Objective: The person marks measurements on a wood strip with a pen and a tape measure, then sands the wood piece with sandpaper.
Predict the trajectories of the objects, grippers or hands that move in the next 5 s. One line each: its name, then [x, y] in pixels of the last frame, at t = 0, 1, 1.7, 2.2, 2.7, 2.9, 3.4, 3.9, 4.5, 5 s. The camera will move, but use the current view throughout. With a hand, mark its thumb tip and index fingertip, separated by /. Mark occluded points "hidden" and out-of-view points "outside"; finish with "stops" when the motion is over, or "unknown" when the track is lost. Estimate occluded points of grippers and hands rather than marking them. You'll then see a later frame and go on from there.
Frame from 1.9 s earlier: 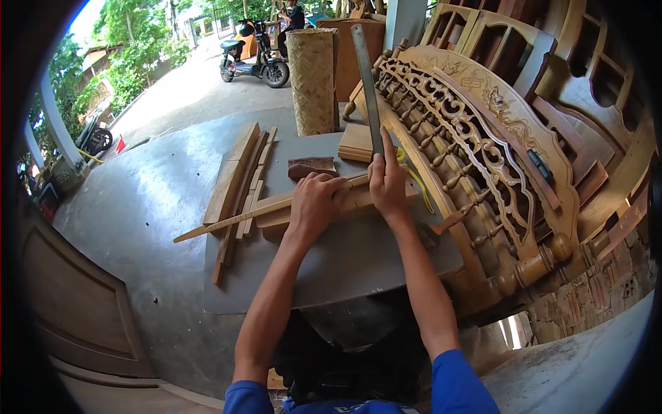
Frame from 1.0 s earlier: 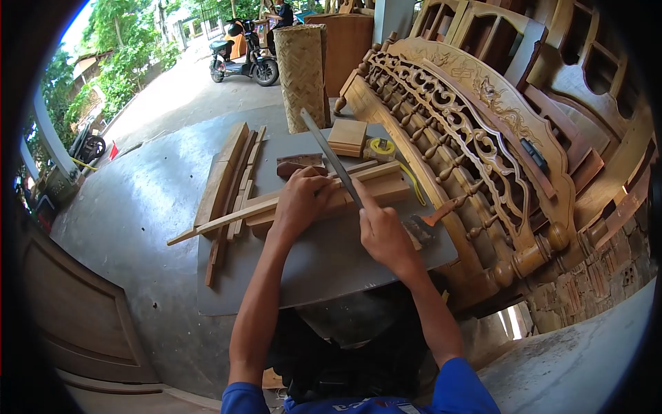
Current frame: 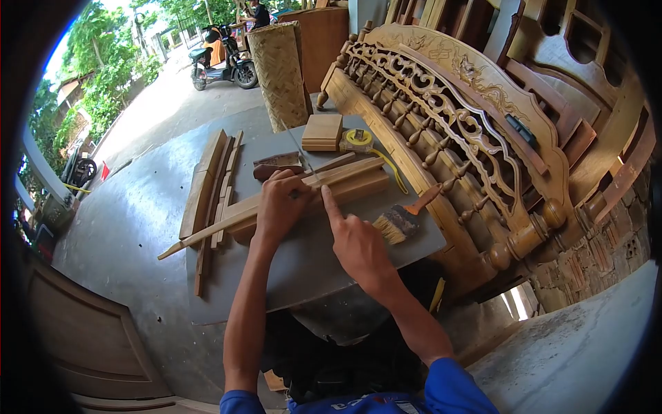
metal saw blade: [320, 181] [345, 221] [344, 224] [354, 232] [356, 238] [349, 239] [322, 182] [340, 215] [312, 140] [352, 215]
right hand: [345, 228]/[332, 187] [386, 294]/[370, 249] [382, 299]/[369, 256] [385, 303]/[381, 268] [387, 310]/[382, 274] [382, 317]/[373, 277] [341, 236]/[338, 191] [366, 288]/[360, 240] [333, 196]/[327, 153] [383, 286]/[376, 244]

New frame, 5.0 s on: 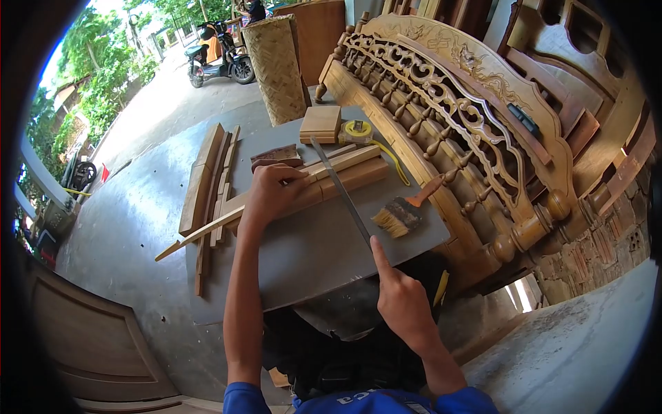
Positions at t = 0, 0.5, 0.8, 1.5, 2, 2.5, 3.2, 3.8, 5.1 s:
metal saw blade: [353, 209] [346, 211] [343, 211] [307, 167] [332, 189] [349, 219] [350, 226] [357, 233] [312, 172]
right hand: [385, 281]/[378, 239] [386, 282]/[373, 238] [383, 279]/[369, 237] [330, 197]/[313, 159] [373, 256]/[359, 210] [392, 285]/[377, 247] [393, 297]/[380, 260] [394, 303]/[386, 267] [341, 212]/[326, 179]

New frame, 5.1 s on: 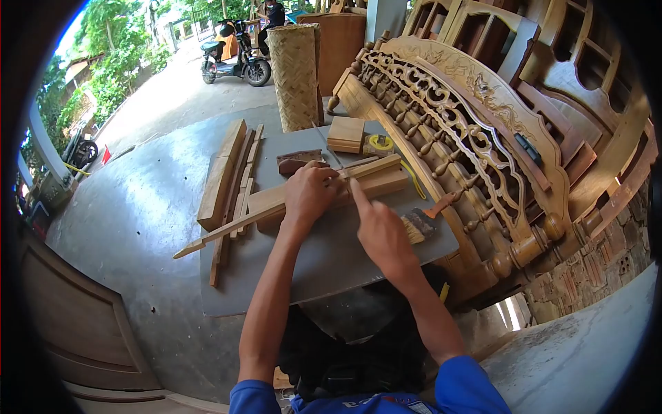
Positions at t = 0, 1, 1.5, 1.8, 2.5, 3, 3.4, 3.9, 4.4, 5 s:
metal saw blade: [346, 176] [352, 172] [352, 176] [373, 218] [340, 168] [340, 170] [352, 188] [367, 213] [346, 169] [330, 160]
right hand: [369, 216]/[359, 184] [367, 216]/[362, 182] [365, 224]/[363, 185] [405, 281]/[396, 239] [361, 206]/[353, 173] [357, 204]/[350, 170] [380, 239]/[372, 201] [391, 270]/[383, 232] [360, 204]/[356, 174] [351, 195]/[340, 162]

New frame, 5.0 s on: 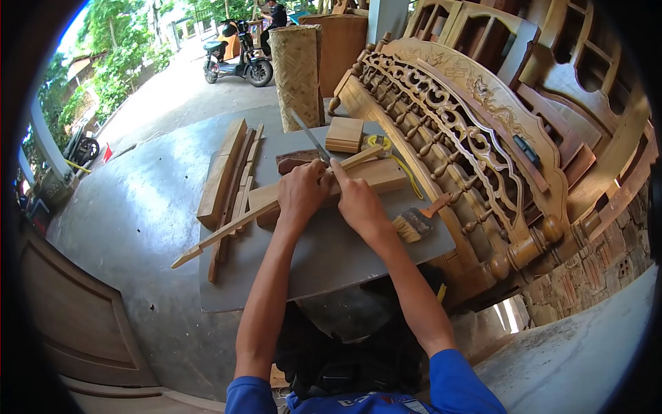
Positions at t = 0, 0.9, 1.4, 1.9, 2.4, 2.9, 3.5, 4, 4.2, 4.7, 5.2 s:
long pointed wood strip: [277, 204] [274, 202] [276, 200] [278, 201] [275, 201] [285, 199] [273, 212] [262, 205] [245, 195] [97, 174] [274, 143]
metal saw blade: [328, 159] [355, 203] [334, 169] [330, 161] [421, 204] [387, 199] stops
paintbrush with orange handle: [422, 217] [422, 217] [422, 217] [422, 217] [422, 217] [422, 217] [422, 217] [422, 217] [422, 217] [421, 223] [432, 207]
left hand: [328, 176]/[321, 172] [327, 175]/[320, 173] [326, 175]/[320, 173] [324, 174]/[319, 172] [326, 174]/[319, 172] [328, 186]/[321, 184] [310, 190]/[296, 202] [303, 201]/[294, 202] [292, 187]/[275, 180] unknown
right hand: [348, 194]/[338, 162] [384, 259]/[370, 219] [354, 212]/[348, 179] [346, 194]/[342, 166] [437, 286]/[439, 248] [407, 244]/[413, 210] [362, 203]/[367, 195] [361, 202]/[366, 194] [344, 173]/[348, 160] [431, 192]/[444, 180] [440, 179]/[438, 169]

